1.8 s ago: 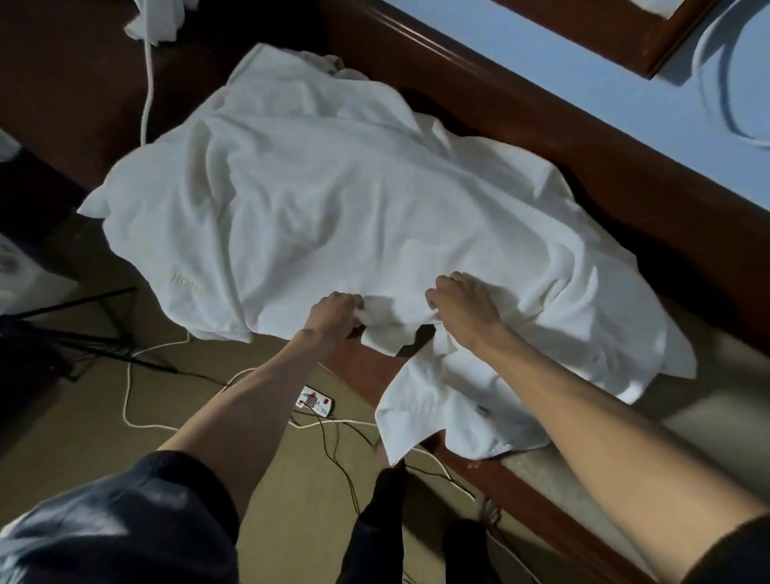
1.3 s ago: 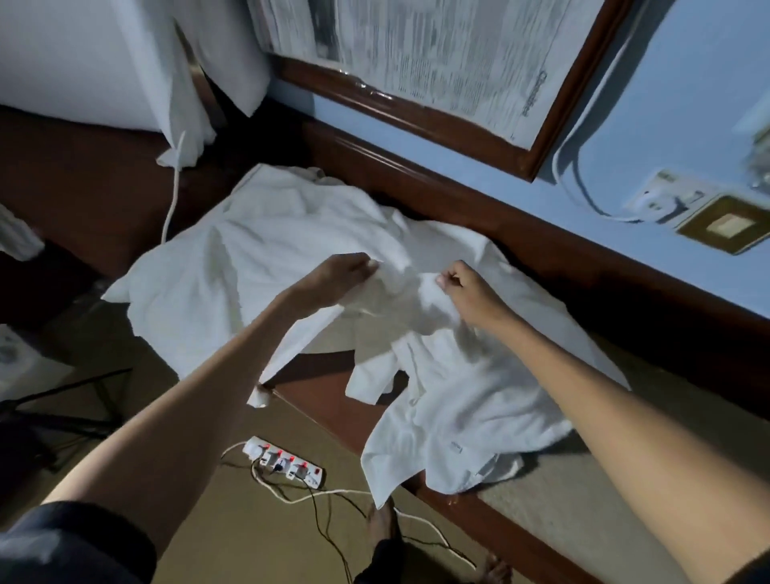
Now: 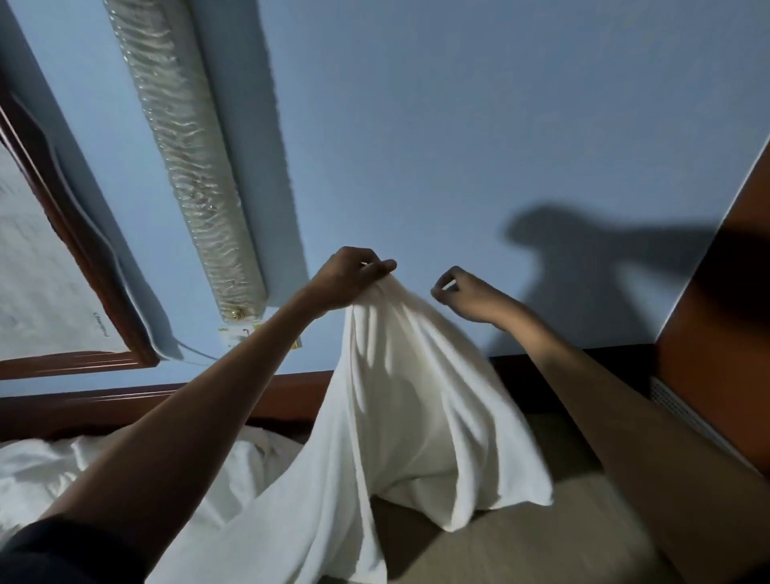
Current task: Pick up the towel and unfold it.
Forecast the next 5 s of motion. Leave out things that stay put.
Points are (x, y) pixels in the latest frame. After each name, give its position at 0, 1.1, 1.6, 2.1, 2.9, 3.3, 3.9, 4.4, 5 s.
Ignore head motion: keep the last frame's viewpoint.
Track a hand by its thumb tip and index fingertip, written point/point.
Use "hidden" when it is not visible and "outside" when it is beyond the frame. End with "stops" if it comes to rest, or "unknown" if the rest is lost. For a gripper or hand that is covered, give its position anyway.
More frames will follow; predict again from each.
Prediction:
white towel: (367, 434) (376, 459) (379, 457) (393, 453) (395, 429) (381, 446) (406, 440) (427, 414) (403, 429)
left hand: (394, 263)/(382, 282) (414, 319)/(407, 308) (409, 315)/(401, 327) (389, 317)/(375, 329) (354, 305)/(355, 304) (377, 272)/(381, 277) (367, 307)/(362, 312) (353, 310)/(362, 312) (374, 276)/(391, 276)
right hand: (430, 289)/(437, 291) (405, 339)/(410, 337) (419, 300)/(420, 311) (445, 260)/(444, 268) (475, 266)/(476, 273) (391, 311)/(388, 316) (417, 252)/(437, 267) (498, 227)/(521, 243) (406, 267)/(424, 285)

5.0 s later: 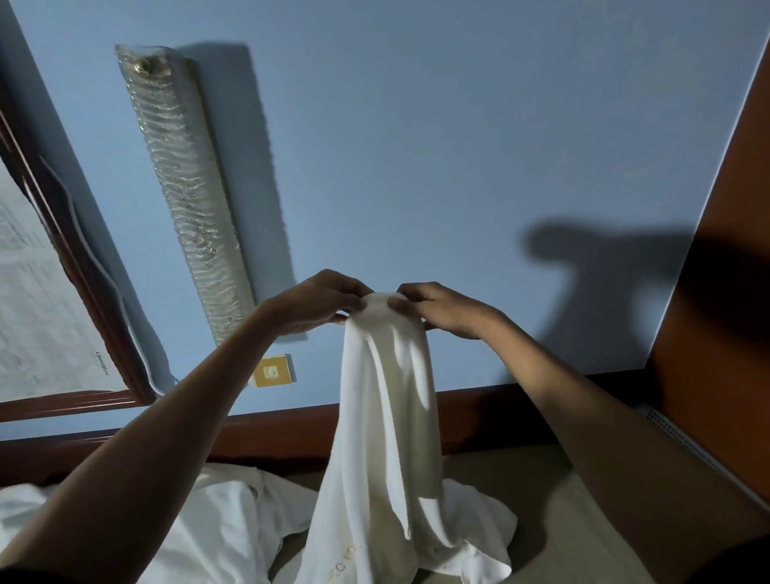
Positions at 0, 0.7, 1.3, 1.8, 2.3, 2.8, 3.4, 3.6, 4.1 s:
white towel: (391, 458) (416, 422) (401, 403) (361, 423) (386, 402) (374, 393) (383, 406) (381, 404) (398, 432)
left hand: (360, 309)/(375, 308) (367, 319)/(368, 327) (331, 297)/(306, 321) (333, 289)/(317, 300) (312, 246)/(309, 259) (313, 235)/(307, 250) (366, 271)/(350, 286) (340, 239)/(335, 258) (381, 324)/(383, 326)
right hand: (388, 300)/(405, 316) (444, 253)/(458, 266) (481, 255)/(489, 271) (369, 300)/(381, 308) (376, 280)/(378, 285) (388, 256)/(397, 273) (387, 269)/(395, 282) (380, 269)/(392, 294) (368, 264)/(416, 274)

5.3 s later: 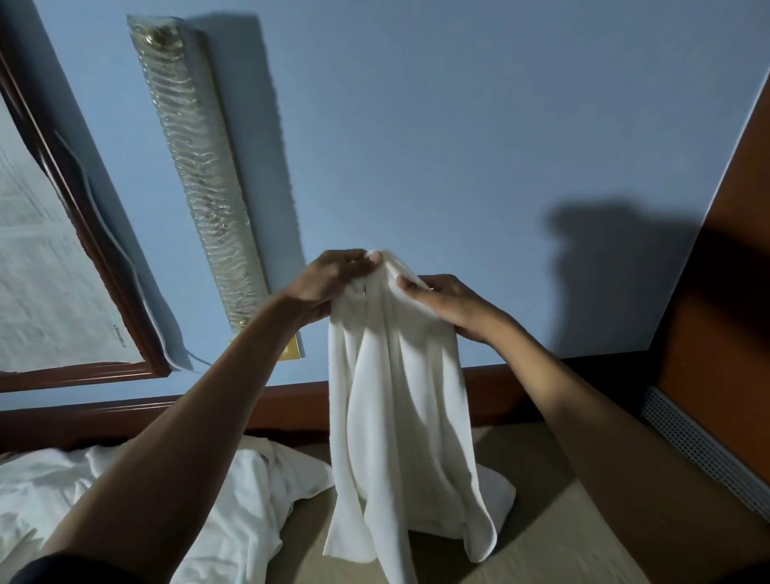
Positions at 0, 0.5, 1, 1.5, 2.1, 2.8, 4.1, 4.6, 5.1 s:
white towel: (403, 415) (402, 426) (406, 425) (390, 418) (379, 385) (381, 369) (357, 372) (358, 406) (354, 405)
left hand: (380, 256)/(377, 276) (365, 328)/(351, 309) (380, 269)/(378, 291) (377, 330)/(365, 302) (326, 243)/(324, 268) (363, 250)/(349, 273) (348, 260)/(343, 273) (358, 287)/(365, 284) (361, 289)/(359, 291)
right hand: (395, 280)/(398, 306) (403, 282)/(446, 302) (397, 312)/(410, 332) (389, 276)/(433, 296) (403, 267)/(452, 271) (396, 285)/(427, 285) (402, 271)/(408, 286) (384, 281)/(380, 279) (377, 280)/(377, 280)

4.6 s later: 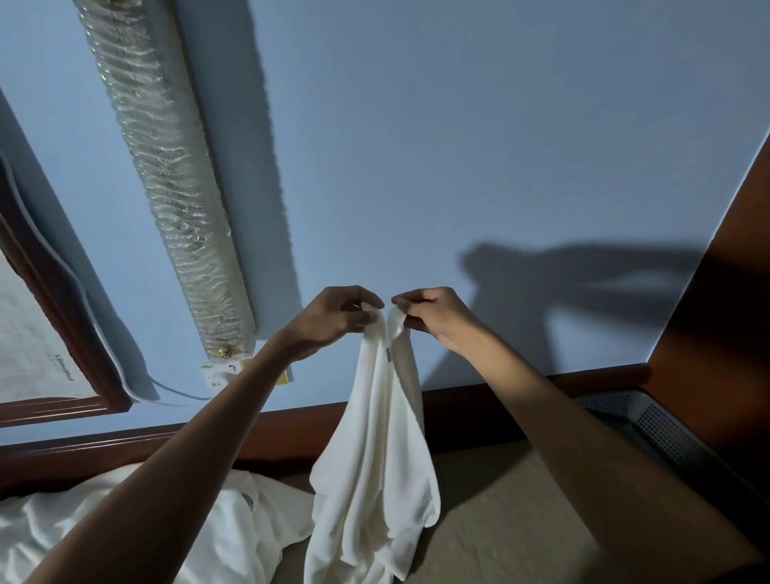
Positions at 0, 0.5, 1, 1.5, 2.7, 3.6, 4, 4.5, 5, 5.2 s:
white towel: (375, 464) (365, 458) (359, 451) (414, 402) (455, 452) (492, 429) (500, 443) (502, 434) (541, 489) (548, 553)
left hand: (371, 317)/(380, 313) (374, 318)/(372, 321) (354, 309)/(360, 307) (311, 227)/(329, 230) (75, 243)/(93, 229) (124, 245)/(143, 226) (169, 272)/(182, 261) (164, 267)/(180, 258) (126, 286)/(147, 269) (93, 298)/(120, 276)
right hand: (399, 307)/(395, 305) (389, 305)/(389, 304) (379, 325)/(392, 341) (437, 293)/(480, 291) (592, 241)/(598, 218) (636, 191)/(640, 207) (627, 226)/(637, 235) (644, 222)/(642, 231) (671, 229)/(664, 235) (691, 232)/(684, 245)

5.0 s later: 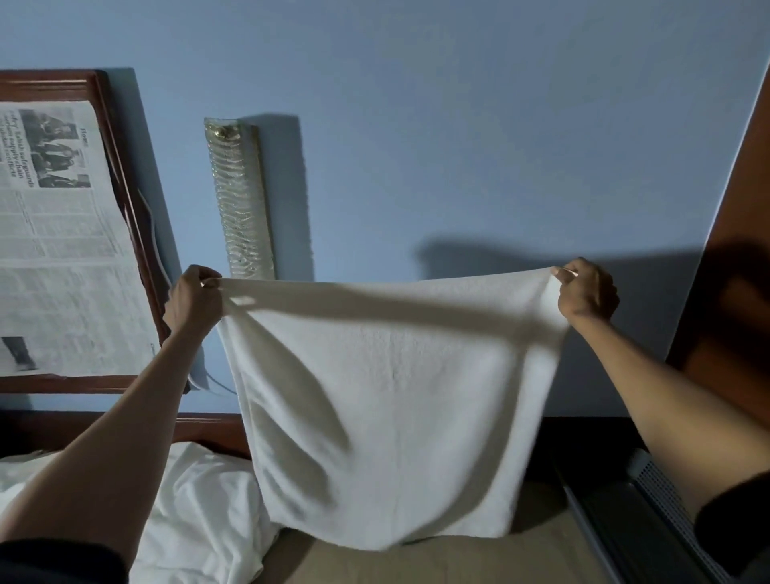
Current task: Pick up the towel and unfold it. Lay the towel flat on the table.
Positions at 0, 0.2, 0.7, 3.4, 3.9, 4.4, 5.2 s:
white towel: (395, 403) (381, 426) (313, 566) outside (431, 579) stops
left hand: (205, 286)/(217, 278) (188, 289)/(203, 280) (112, 282)/(129, 269) unknown
right hand: (568, 276)/(562, 280) (572, 277)/(570, 287) (633, 272)/(636, 283) (502, 471)/(505, 469) (453, 501)/(454, 485) (496, 480)/(511, 473) (421, 498)/(429, 482)

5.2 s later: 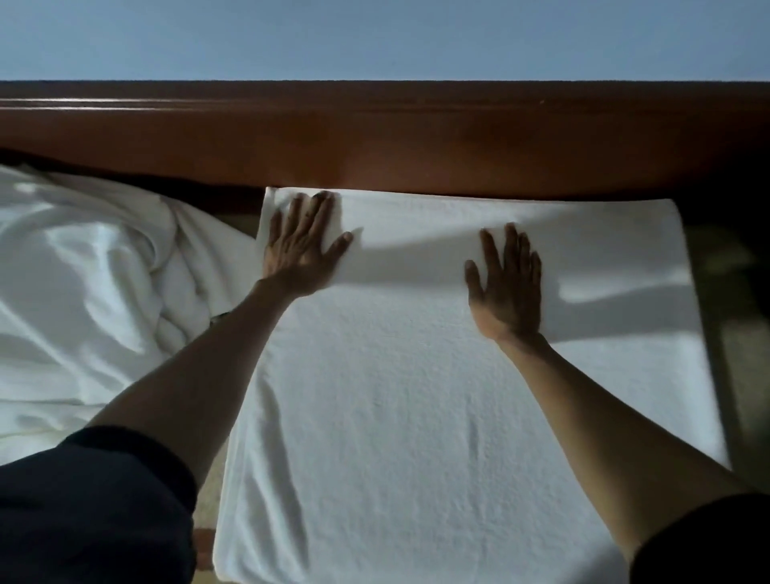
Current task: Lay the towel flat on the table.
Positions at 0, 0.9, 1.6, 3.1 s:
left hand: (346, 232)/(325, 195) (336, 324)/(317, 287) (331, 437)/(309, 388) (270, 558)/(242, 508)
right hand: (473, 262)/(491, 231) (436, 296)/(452, 264) (394, 377)/(406, 339) (431, 488)/(441, 439)

